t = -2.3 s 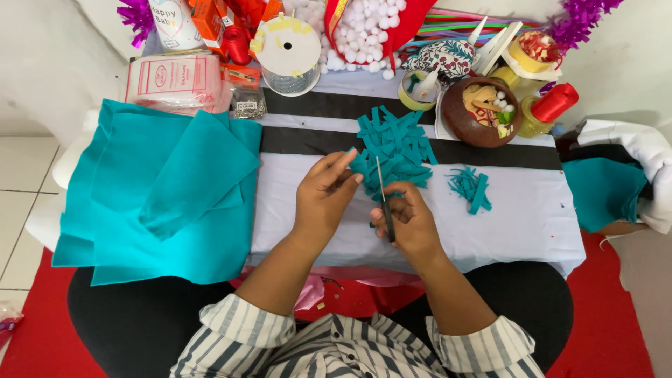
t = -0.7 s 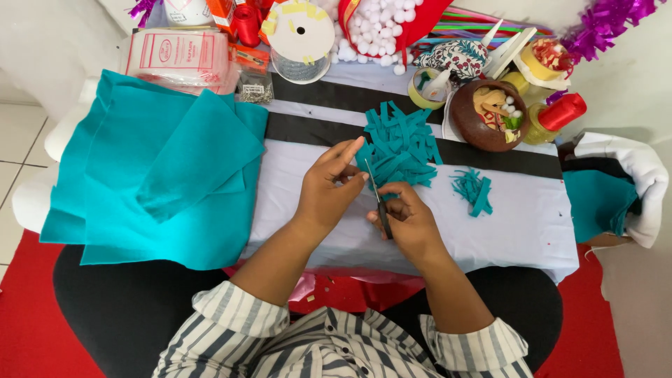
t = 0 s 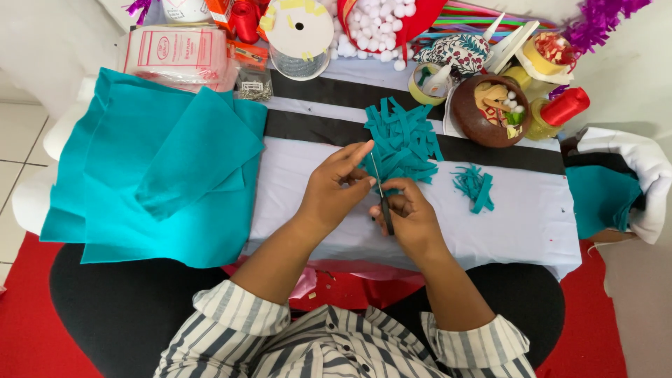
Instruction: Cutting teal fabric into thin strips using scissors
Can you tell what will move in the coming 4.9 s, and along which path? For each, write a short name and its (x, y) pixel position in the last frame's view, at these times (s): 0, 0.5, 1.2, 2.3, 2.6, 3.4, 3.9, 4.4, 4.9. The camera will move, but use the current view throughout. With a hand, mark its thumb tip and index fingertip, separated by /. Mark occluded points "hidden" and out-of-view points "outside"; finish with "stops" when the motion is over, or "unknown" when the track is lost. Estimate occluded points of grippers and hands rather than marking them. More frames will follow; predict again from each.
black-handled scissors: (382, 196) (385, 196) (383, 195) (404, 183) (410, 183) (411, 185) (418, 186) (401, 194) (420, 179)
left hand: (372, 181)/(370, 143) (375, 186)/(373, 143) (370, 179)/(363, 134) (370, 179)/(376, 157) (383, 194)/(393, 171) (383, 193)/(391, 168) (366, 171)/(378, 160) (386, 188)/(396, 174) (376, 180)/(387, 179)
right hand: (369, 210)/(380, 190) (371, 208)/(382, 187) (369, 205)/(381, 186) (386, 191)/(402, 171) (391, 197)/(413, 169) (389, 198)/(418, 174) (393, 196)/(424, 173) (395, 202)/(410, 185) (399, 186)/(423, 168)

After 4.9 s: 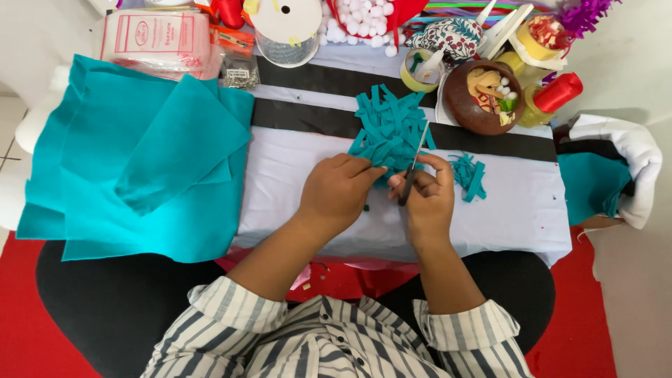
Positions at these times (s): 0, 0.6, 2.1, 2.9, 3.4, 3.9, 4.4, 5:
black-handled scissors: (413, 168) (400, 172) (381, 189) stops
left hand: (368, 170)/(379, 169) (363, 167)/(377, 164) (366, 169)/(365, 137) (372, 174)/(368, 133) (369, 172)/(363, 132) (368, 170)/(364, 130) (365, 169)/(360, 127) (367, 168)/(359, 127)
right hand: (391, 176)/(416, 157) (381, 182)/(404, 159) (370, 202)/(377, 179) (372, 194)/(380, 174) (371, 196)/(379, 177) stops

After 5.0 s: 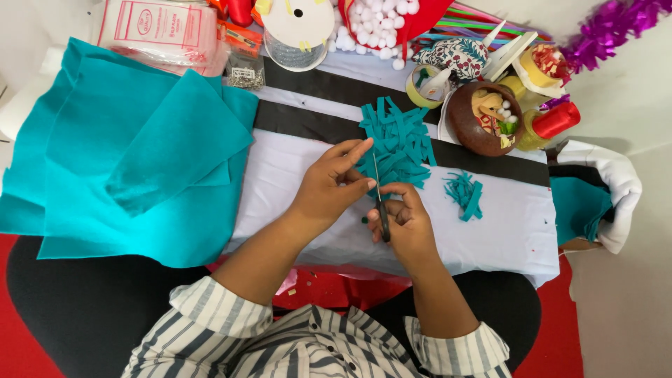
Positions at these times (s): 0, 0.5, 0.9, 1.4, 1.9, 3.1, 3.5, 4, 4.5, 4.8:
black-handled scissors: (380, 200) (382, 199) (381, 198) (386, 196) (385, 195) (438, 169) (409, 153) (519, 173) (496, 181) (421, 187)
left hand: (371, 183)/(367, 141) (371, 183)/(368, 140) (374, 186)/(374, 144) (379, 189)/(379, 146) (378, 189)/(378, 147) (364, 180)/(373, 149) (364, 179)/(376, 152) (369, 180)/(382, 168) (376, 201)/(386, 188) (378, 202)/(388, 189)
right hand: (368, 212)/(379, 191) (369, 211)/(383, 190) (368, 211)/(381, 190) (371, 208)/(385, 187) (372, 205)/(386, 186) (408, 179)/(457, 149) (398, 160)/(420, 122) (486, 178)/(528, 160) (476, 183)/(497, 165) (409, 198)/(418, 169)

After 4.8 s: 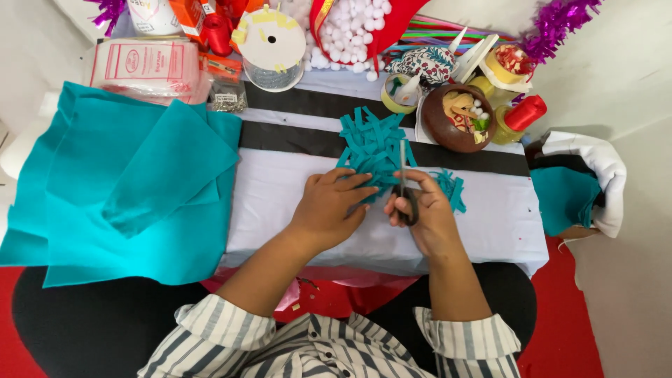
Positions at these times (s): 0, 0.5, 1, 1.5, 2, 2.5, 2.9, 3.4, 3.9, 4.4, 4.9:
black-handled scissors: (403, 189) (379, 188) (373, 185) (373, 184) (381, 186) stops
right hand: (393, 200)/(399, 172) (368, 202)/(376, 177) stops

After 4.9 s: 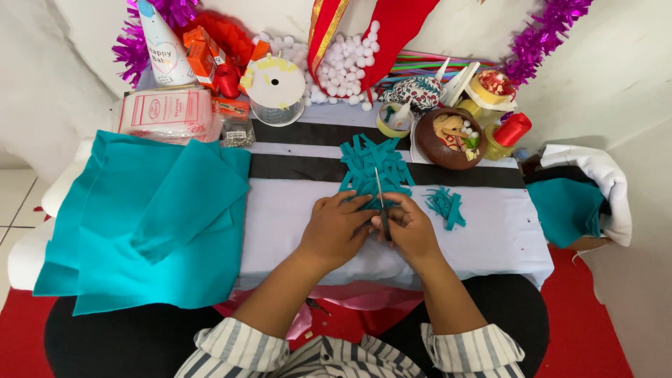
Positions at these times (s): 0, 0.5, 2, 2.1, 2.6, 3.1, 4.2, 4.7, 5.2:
black-handled scissors: (382, 208) (382, 207) (381, 207) (381, 207) (383, 207) (386, 205) (371, 231) (371, 230) (380, 224)
left hand: (368, 227)/(373, 215) (368, 228)/(373, 216) (367, 228)/(373, 216) (367, 229)/(374, 217) (367, 229)/(374, 216) (374, 224)/(375, 214) (358, 210)/(358, 200) (359, 210)/(358, 200) (356, 205)/(356, 201)
right hand: (371, 220)/(378, 197) (370, 221)/(378, 197) (370, 221)/(378, 196) (370, 221)/(377, 196) (370, 221)/(378, 197) (376, 217)/(382, 195) (365, 244)/(366, 219) (366, 243)/(368, 219) (372, 238)/(380, 212)

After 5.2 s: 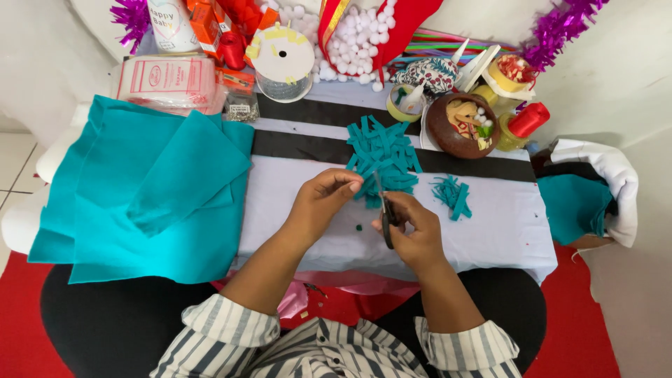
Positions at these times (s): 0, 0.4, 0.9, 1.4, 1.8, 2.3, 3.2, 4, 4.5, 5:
black-handled scissors: (384, 207) (388, 199) (383, 197) (431, 187) (432, 185) (439, 187) (414, 193) (403, 192) (410, 187) (409, 191)
small teal fabric sheet: (189, 171) (207, 158) (242, 145) (363, 185) (367, 197) (378, 218) (375, 203) (367, 195) (366, 189) (351, 166)
left hand: (360, 186)/(361, 182) (246, 183)/(219, 142) (191, 132)/(206, 117) (314, 162)/(321, 150) (330, 169)/(334, 159) (369, 201)/(378, 185) (353, 189)/(360, 159) (359, 193)/(368, 166) (357, 200)/(349, 145) (327, 172)/(337, 138)
right hand: (375, 221)/(385, 195) (378, 210)/(387, 186) (374, 210)/(384, 187) (427, 189)/(421, 173) (402, 196)/(425, 168) (409, 194)/(435, 174) (387, 202)/(410, 177) (379, 204)/(396, 180) (383, 199)/(400, 177) (385, 206)/(402, 178)

